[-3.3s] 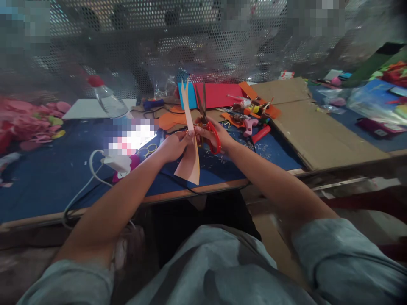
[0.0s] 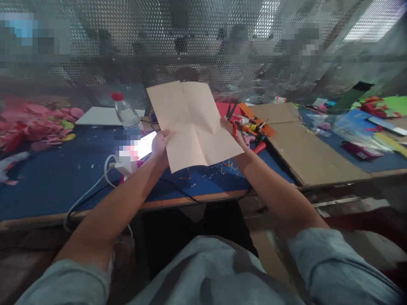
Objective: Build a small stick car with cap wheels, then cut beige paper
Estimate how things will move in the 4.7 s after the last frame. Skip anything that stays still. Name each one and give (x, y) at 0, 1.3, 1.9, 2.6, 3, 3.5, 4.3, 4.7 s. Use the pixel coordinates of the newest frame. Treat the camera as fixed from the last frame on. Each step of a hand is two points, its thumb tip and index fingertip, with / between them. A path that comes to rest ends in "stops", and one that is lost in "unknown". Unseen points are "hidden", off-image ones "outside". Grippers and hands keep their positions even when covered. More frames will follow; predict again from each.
beige paper sheet: (193, 127) (196, 137) (200, 141) (205, 148) (202, 146) stops
scissors with red and yellow handles: (234, 125) (231, 209) (220, 204) (221, 201) (220, 200) (222, 195) (219, 195) (219, 195)
left hand: (171, 131)/(172, 130) (172, 128)/(184, 123) (173, 129)/(186, 124) (182, 145)/(195, 135) (178, 141)/(187, 131) (177, 139)/(187, 126) stops
right hand: (226, 112)/(214, 123) (238, 222)/(217, 204) (221, 215)/(208, 194) (226, 207)/(207, 192) (226, 205)/(205, 195) (226, 201)/(210, 195) (220, 201)/(207, 195) (221, 202)/(208, 195)

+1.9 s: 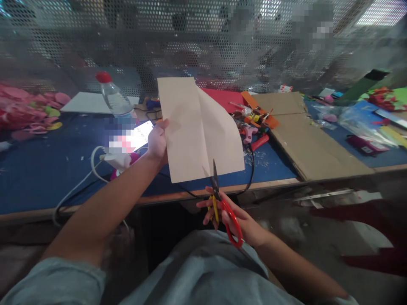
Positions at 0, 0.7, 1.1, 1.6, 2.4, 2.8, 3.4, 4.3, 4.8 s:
beige paper sheet: (199, 132) (205, 140) (201, 138) (199, 134) (201, 136) stops
scissors with red and yellow handles: (219, 200) (220, 197) (220, 196) (222, 192) (218, 191) stops
left hand: (170, 118)/(184, 113) (179, 136)/(194, 126) (174, 132)/(185, 121) (173, 130)/(184, 116) (174, 130)/(186, 117) (175, 130)/(186, 117) (173, 128)/(184, 116) stops
right hand: (220, 212)/(206, 190) (227, 204)/(206, 187) (227, 202)/(203, 190) (227, 198)/(209, 190) (220, 198)/(206, 190) stops

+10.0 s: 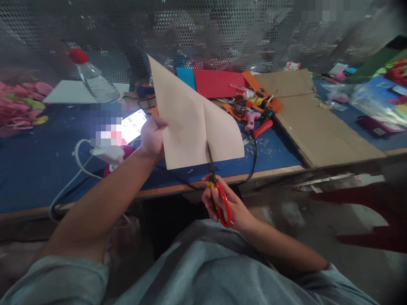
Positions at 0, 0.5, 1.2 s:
beige paper sheet: (196, 125) (197, 125) (205, 131)
left hand: (166, 118)/(179, 101) (167, 118)/(178, 100) (166, 107)/(182, 101)

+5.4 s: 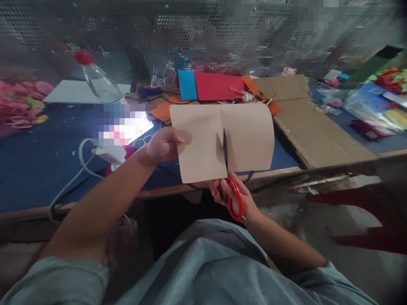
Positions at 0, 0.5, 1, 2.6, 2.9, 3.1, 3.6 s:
beige paper sheet: (221, 140) (220, 140) (219, 140) (218, 142) (219, 142) (219, 142) (212, 141)
scissors with red and yellow handles: (229, 176) (228, 176) (228, 176) (225, 175) (225, 175) (226, 174) (224, 183)
right hand: (220, 180)/(216, 183) (220, 180)/(217, 187) (220, 180)/(221, 189) (217, 180)/(216, 193) (217, 179)/(217, 193) (217, 180)/(217, 194) (217, 190)/(211, 192)

